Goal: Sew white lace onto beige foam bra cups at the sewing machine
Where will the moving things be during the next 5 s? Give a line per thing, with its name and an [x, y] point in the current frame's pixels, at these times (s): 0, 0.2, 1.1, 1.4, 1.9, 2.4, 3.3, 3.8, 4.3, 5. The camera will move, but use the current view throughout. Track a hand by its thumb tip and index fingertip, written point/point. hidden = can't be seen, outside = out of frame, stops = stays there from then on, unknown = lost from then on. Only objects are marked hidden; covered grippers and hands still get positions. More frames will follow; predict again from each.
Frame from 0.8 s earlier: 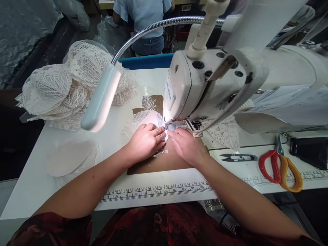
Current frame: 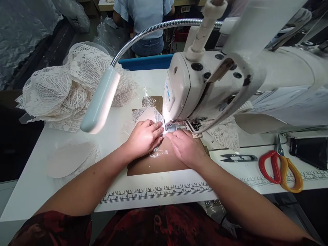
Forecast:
beige foam bra cup with white lace: [149, 120] [148, 117] [132, 116] stops
beige foam bra cup with white lace: [71, 160] [71, 160] [71, 160] [83, 159] [163, 152] [163, 152] [161, 153] [156, 153] [154, 152] [152, 152]
left hand: [163, 137]/[165, 130] [160, 133]/[162, 127] [107, 128]/[90, 111] [63, 164]/[61, 162] [158, 144]/[156, 144] [163, 148]/[162, 144] [164, 149]/[167, 135] [161, 144]/[166, 132] [166, 153]/[167, 144] [163, 150]/[166, 140]
right hand: [174, 140]/[166, 135] [173, 139]/[165, 134] [172, 144]/[166, 139] [172, 143]/[166, 138] [178, 139]/[172, 141] [174, 146]/[173, 150] [172, 142]/[170, 139] [173, 141]/[169, 137] [179, 138]/[171, 135] [178, 142]/[167, 139]

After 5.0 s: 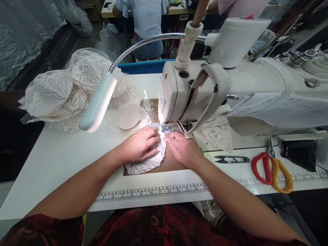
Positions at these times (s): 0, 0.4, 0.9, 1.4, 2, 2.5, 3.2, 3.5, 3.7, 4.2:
beige foam bra cup with white lace: [149, 153] [147, 149] [147, 148] [148, 146] [148, 141] [148, 137] [146, 131] stops
left hand: [159, 150]/[162, 141] [157, 144]/[161, 137] [158, 146]/[165, 139] [159, 143]/[164, 136] [158, 140]/[164, 134] [156, 137]/[160, 128] [156, 145]/[162, 134] [156, 150]/[162, 139] [156, 150]/[160, 140] [156, 149]/[157, 142]

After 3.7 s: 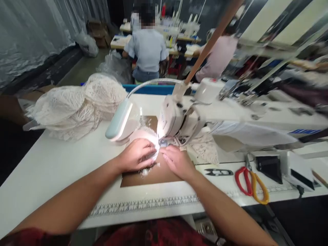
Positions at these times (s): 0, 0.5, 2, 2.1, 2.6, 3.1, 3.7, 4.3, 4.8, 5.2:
left hand: [155, 162]/[158, 152] [154, 161]/[155, 154] [152, 155]/[157, 151] [152, 156]/[157, 151] [155, 160]/[153, 158] [154, 148]/[144, 154] [153, 159]/[156, 157] [156, 160]/[156, 158] [154, 157]/[152, 160] [155, 160]/[158, 160]
right hand: [166, 155]/[159, 152] [166, 156]/[159, 151] [166, 162]/[159, 160] [166, 164]/[158, 161] [167, 160]/[160, 157] [166, 157]/[160, 157] [168, 157]/[163, 155] [167, 161]/[161, 159] [163, 164]/[157, 160] [160, 169]/[157, 164]

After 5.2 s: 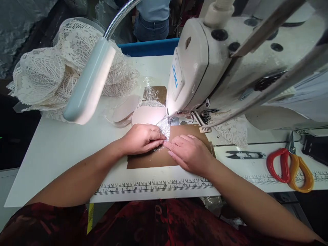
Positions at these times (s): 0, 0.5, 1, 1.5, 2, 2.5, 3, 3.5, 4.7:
beige foam bra cup with white lace: [150, 120] [150, 121] [151, 119] [151, 117] [149, 113] [148, 111] [152, 130] [153, 132] [150, 126]
left hand: [163, 142]/[167, 140] [163, 146]/[169, 143] [165, 135]/[170, 130] [164, 134]/[169, 127] [161, 131]/[168, 127] [162, 129]/[167, 120] [165, 139]/[166, 130] [169, 143]/[170, 132] [167, 138]/[169, 128]
right hand: [170, 150]/[165, 145] [177, 144]/[169, 141] [177, 145]/[169, 143] [178, 140]/[169, 135] [180, 135]/[168, 125] [179, 135]/[169, 128] [178, 137]/[170, 133] [176, 143]/[170, 141] [174, 143]/[172, 142]

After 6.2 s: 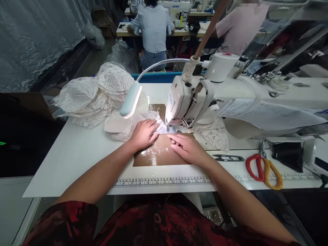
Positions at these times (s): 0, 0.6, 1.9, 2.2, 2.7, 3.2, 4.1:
beige foam bra cup with white lace: [149, 124] [158, 149] [154, 153] [157, 153] [160, 148] [161, 147] [155, 140]
black thread snips: [228, 158] [223, 155] [218, 158] [181, 147] [177, 147] [176, 145] [176, 148]
left hand: [158, 132]/[159, 126] [156, 149]/[162, 143] [153, 137]/[157, 130] [159, 137]/[163, 130] [163, 132]/[167, 128] [163, 141]/[169, 135] [162, 141]/[170, 138]
right hand: [173, 145]/[166, 136] [229, 158]/[216, 150] [212, 155]/[206, 153] [183, 147]/[176, 149] [178, 146]/[170, 142] [177, 143]/[169, 139] [181, 148]/[169, 142]

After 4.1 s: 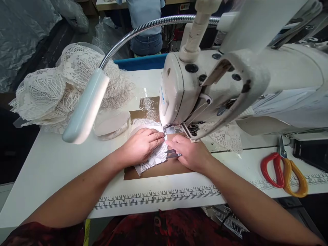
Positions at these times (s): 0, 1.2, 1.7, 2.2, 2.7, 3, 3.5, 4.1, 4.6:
beige foam bra cup with white lace: [149, 145] [147, 133] [145, 129] [144, 126] [142, 126] [146, 157] [150, 176] [153, 184] [153, 183]
black thread snips: [175, 154] [172, 150] [173, 155] [172, 151] [174, 146] [176, 146] [175, 160] [175, 152] [170, 156]
left hand: [157, 147]/[166, 141] [155, 139]/[163, 134] [155, 146]/[164, 142] [153, 140]/[163, 136] [153, 138]/[154, 127] [156, 179]/[156, 163] [150, 159]/[152, 153] [160, 163]/[158, 161] [162, 161]/[160, 162]
right hand: [181, 152]/[167, 145] [178, 148]/[165, 137] [180, 153]/[166, 144] [174, 148]/[164, 138] [174, 147]/[163, 138] [166, 148]/[162, 138] [164, 168]/[161, 158] [167, 153]/[162, 144] [164, 161]/[161, 155]

